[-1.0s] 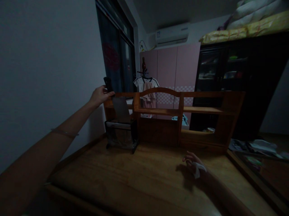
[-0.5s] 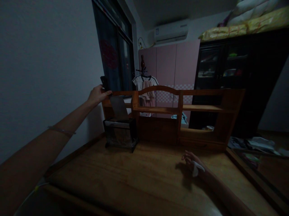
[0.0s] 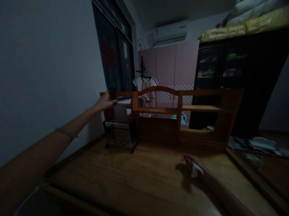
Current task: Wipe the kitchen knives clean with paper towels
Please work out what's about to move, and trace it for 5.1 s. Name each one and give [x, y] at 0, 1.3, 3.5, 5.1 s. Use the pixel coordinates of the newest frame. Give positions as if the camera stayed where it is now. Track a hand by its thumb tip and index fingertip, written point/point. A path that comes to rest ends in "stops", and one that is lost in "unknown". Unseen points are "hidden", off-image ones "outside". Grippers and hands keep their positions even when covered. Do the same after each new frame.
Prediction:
steel cleaver with dark handle: [119, 109] [119, 117] stops
steel cleaver with black riveted handle: hidden [124, 118] [180, 149] [173, 160]
white paper towel: [196, 170] [194, 172] [202, 169] [195, 165]
left hand: [119, 103]/[113, 96] [126, 108]/[118, 98] [173, 161]/[167, 147] [177, 167]/[180, 169]
right hand: [185, 154]/[184, 160] [185, 156]/[183, 162] [192, 153]/[193, 158] [191, 150]/[190, 154]

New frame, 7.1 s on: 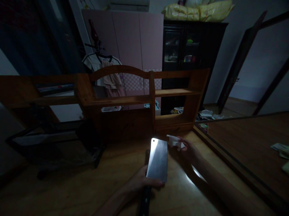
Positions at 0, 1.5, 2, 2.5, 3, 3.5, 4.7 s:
steel cleaver with black riveted handle: [156, 167] [154, 175] [154, 175] [157, 179] [157, 178] [157, 179] [155, 174]
white paper towel: hidden [153, 148] [156, 147] [152, 147] [159, 151] [164, 150] [164, 155]
left hand: [162, 184]/[162, 175] [155, 163]/[152, 163] [153, 161]/[153, 161] [157, 166]/[156, 163] [156, 165]/[155, 165] [156, 164]/[156, 164] [155, 162]/[153, 162]

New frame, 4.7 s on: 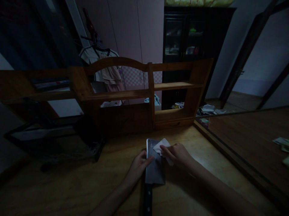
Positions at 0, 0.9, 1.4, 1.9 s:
steel cleaver with black riveted handle: [154, 168] [153, 167] [152, 162] [151, 162]
white paper towel: [163, 149] [149, 147] [160, 150] [151, 147]
left hand: [154, 156]/[153, 156] [146, 150]/[150, 159] stops
right hand: [162, 148]/[164, 157] [156, 167]/[146, 156] [161, 151]/[163, 160] [155, 165]/[147, 153]

